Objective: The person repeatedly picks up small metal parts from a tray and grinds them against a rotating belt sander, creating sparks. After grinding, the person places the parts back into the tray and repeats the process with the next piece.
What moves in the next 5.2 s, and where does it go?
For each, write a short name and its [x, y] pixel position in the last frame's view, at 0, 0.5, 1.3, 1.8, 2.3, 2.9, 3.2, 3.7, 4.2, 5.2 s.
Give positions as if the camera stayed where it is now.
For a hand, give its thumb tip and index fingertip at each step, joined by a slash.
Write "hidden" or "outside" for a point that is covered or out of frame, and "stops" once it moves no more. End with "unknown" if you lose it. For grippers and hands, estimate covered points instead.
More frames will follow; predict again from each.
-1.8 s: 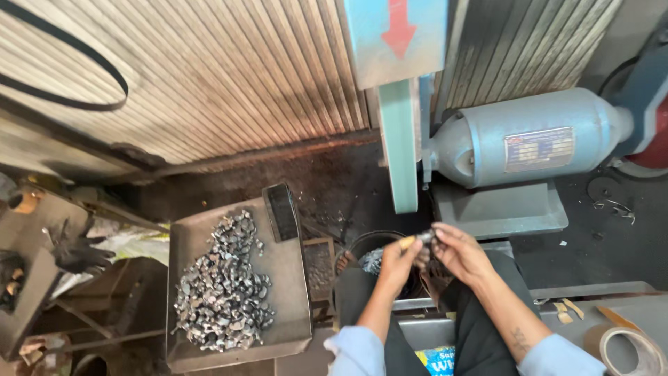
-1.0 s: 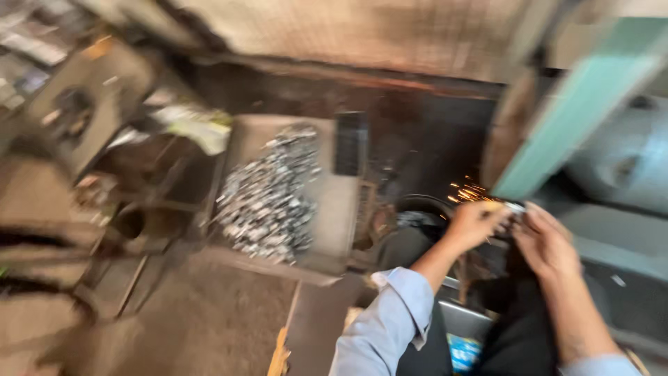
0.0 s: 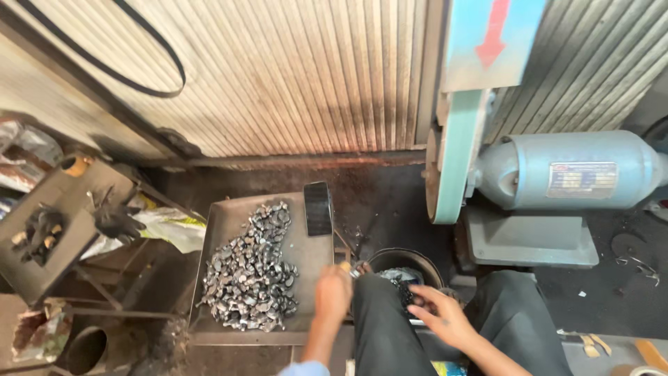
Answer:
small metal part: hidden hidden hidden [443, 306] [463, 288] [460, 216] [458, 215] hidden hidden hidden
small metal part: hidden hidden hidden hidden hidden hidden hidden hidden [453, 271] [457, 211]
left hand: [346, 271]/[345, 273] [381, 301]/[378, 294] [297, 256]/[296, 246] [437, 297]/[442, 283] [456, 277]/[467, 281] [454, 218]/[463, 219] [452, 216]/[460, 215] [297, 252]/[295, 245] [443, 273]/[442, 262] [451, 213]/[459, 214]
right hand: [412, 312]/[410, 286] [402, 295]/[398, 277] [407, 332]/[402, 308] [459, 304]/[447, 291] [475, 282]/[468, 273] [473, 210]/[469, 208] [470, 210]/[466, 209] [453, 271]/[449, 263] [464, 279]/[460, 263] [467, 205]/[460, 203]

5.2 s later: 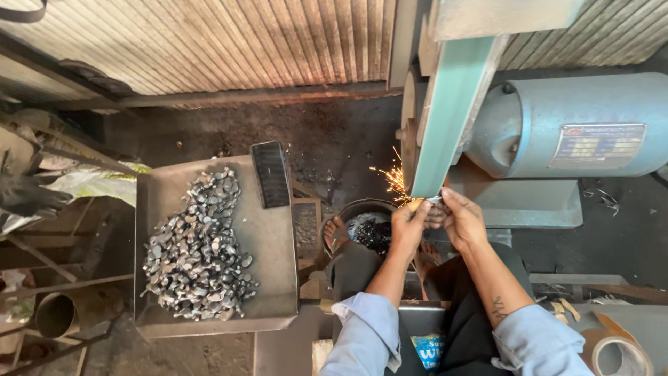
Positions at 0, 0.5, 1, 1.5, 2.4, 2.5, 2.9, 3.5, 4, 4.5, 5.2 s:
small metal part: hidden hidden [365, 277] [436, 256] hidden hidden hidden hidden hidden hidden hidden
small metal part: hidden hidden hidden hidden hidden hidden hidden [282, 268] [432, 287] [431, 211] hidden
left hand: [427, 203]/[436, 203] [282, 247]/[281, 240] [361, 289]/[355, 266] [425, 265]/[427, 252] [386, 228]/[381, 216] [274, 264]/[274, 259] [247, 270]/[249, 266] [284, 272]/[278, 260] [421, 293]/[427, 282] [424, 215]/[434, 213] [295, 265]/[296, 256]
right hand: [447, 193]/[439, 189] [450, 244]/[449, 229] [402, 297]/[389, 282] [454, 252]/[449, 245] [454, 219]/[453, 207] [442, 261]/[440, 245] [394, 333]/[387, 307] [391, 344]/[385, 317] [444, 290]/[440, 271] [446, 204]/[439, 197] [456, 255]/[455, 237]

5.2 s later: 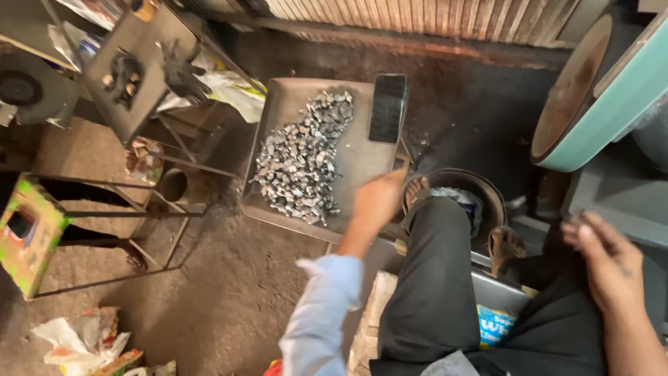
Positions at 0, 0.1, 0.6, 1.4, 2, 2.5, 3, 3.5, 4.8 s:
small metal part: hidden hidden hidden [564, 192] [572, 176] hidden hidden hidden hidden
left hand: [394, 193]/[396, 186] [347, 208]/[348, 205] [510, 254]/[505, 226] [550, 193]/[558, 193] [561, 178]/[561, 174] [317, 192]/[314, 192] [519, 270]/[507, 238] [550, 260]/[556, 246] [332, 187]/[312, 183]
right hand: [580, 230]/[583, 214] [554, 253]/[554, 235] [507, 267]/[522, 238] [590, 191]/[585, 184] [594, 180]/[585, 175] [504, 265]/[503, 243] [513, 279]/[528, 251] [589, 253]/[582, 244] [528, 252]/[529, 232]

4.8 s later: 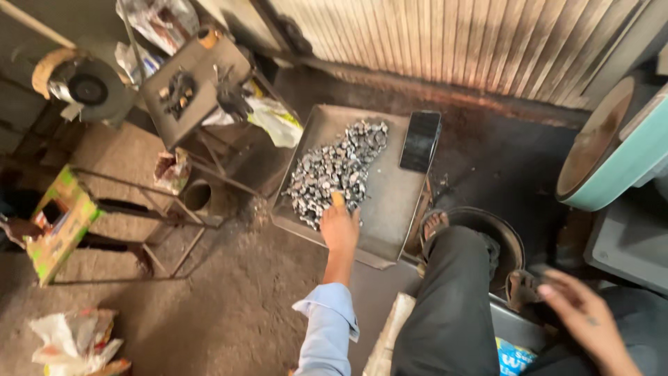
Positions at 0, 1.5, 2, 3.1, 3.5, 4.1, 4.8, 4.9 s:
small metal part: hidden hidden hidden [554, 299] [581, 284] [594, 217] hidden hidden
left hand: [358, 211]/[340, 205] [584, 221]/[596, 224] [597, 217]/[600, 215] [546, 284]/[554, 289] [568, 282]/[581, 278] [584, 216]/[596, 221] [397, 206]/[397, 203] [379, 212]/[379, 207]
right hand: [545, 292]/[546, 275] [616, 220]/[609, 213] [628, 221]/[620, 225] [573, 305]/[577, 286] [600, 284]/[594, 274] [614, 219]/[613, 212] [599, 270]/[598, 257] [555, 286]/[555, 271]

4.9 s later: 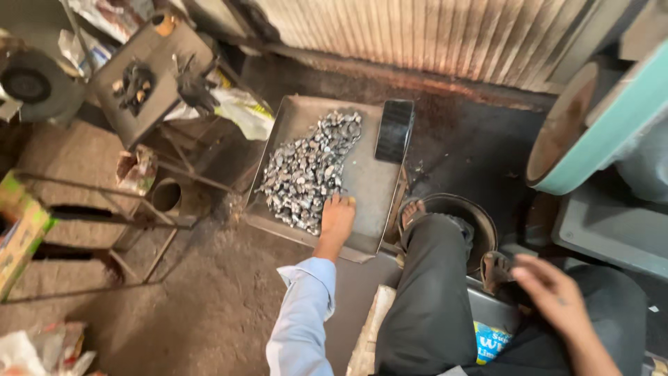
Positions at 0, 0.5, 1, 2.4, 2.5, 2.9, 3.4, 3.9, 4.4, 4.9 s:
small metal part: hidden [534, 276] [559, 271] hidden hidden hidden hidden hidden hidden hidden
small metal part: hidden hidden hidden hidden [397, 218] [564, 277] [575, 201] [580, 198] hidden hidden
left hand: [349, 208]/[349, 202] [522, 275]/[526, 265] [547, 275]/[551, 266] [359, 217]/[357, 209] [397, 224]/[387, 206] [546, 280]/[543, 253] [568, 203]/[575, 205] [572, 197]/[573, 195] [342, 222]/[347, 214] [523, 262]/[530, 255]
right hand: [517, 275]/[517, 260] [546, 290]/[552, 271] [581, 268]/[570, 261] [503, 300]/[500, 276] [496, 299]/[491, 278] [587, 282]/[577, 265] [597, 197]/[590, 191] [602, 199]/[594, 196] [524, 286]/[519, 265] [552, 299]/[568, 276]

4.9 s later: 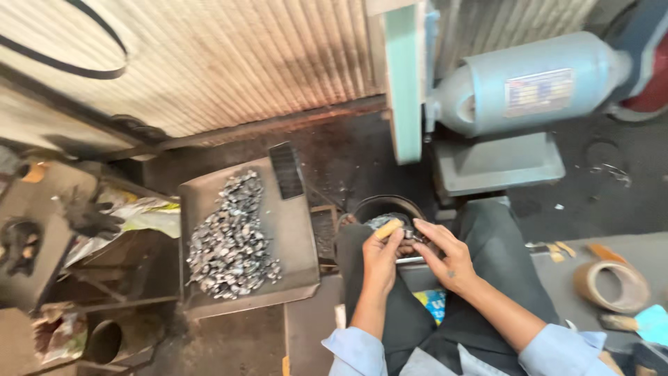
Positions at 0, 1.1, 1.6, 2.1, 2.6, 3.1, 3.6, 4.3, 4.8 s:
small metal part: [410, 234] [425, 162] hidden hidden hidden hidden hidden hidden hidden
small metal part: hidden hidden hidden [396, 221] [438, 212] [425, 164] hidden hidden hidden
small metal part: hidden hidden hidden hidden hidden hidden hidden [411, 231] [430, 201]
left hand: [399, 230]/[403, 222] [419, 164]/[427, 163] [279, 255]/[266, 248] [386, 225]/[385, 215] [429, 218]/[432, 210] [420, 170]/[429, 170] [330, 216]/[326, 212] [404, 226]/[406, 214] [424, 206]/[428, 200]
right hand: [420, 247]/[420, 225] [434, 152]/[431, 153] [441, 213]/[436, 206] [416, 244]/[418, 215] [449, 206]/[442, 201] [433, 154]/[427, 153] [465, 178]/[454, 178] [425, 230]/[418, 213] [444, 194]/[437, 191]

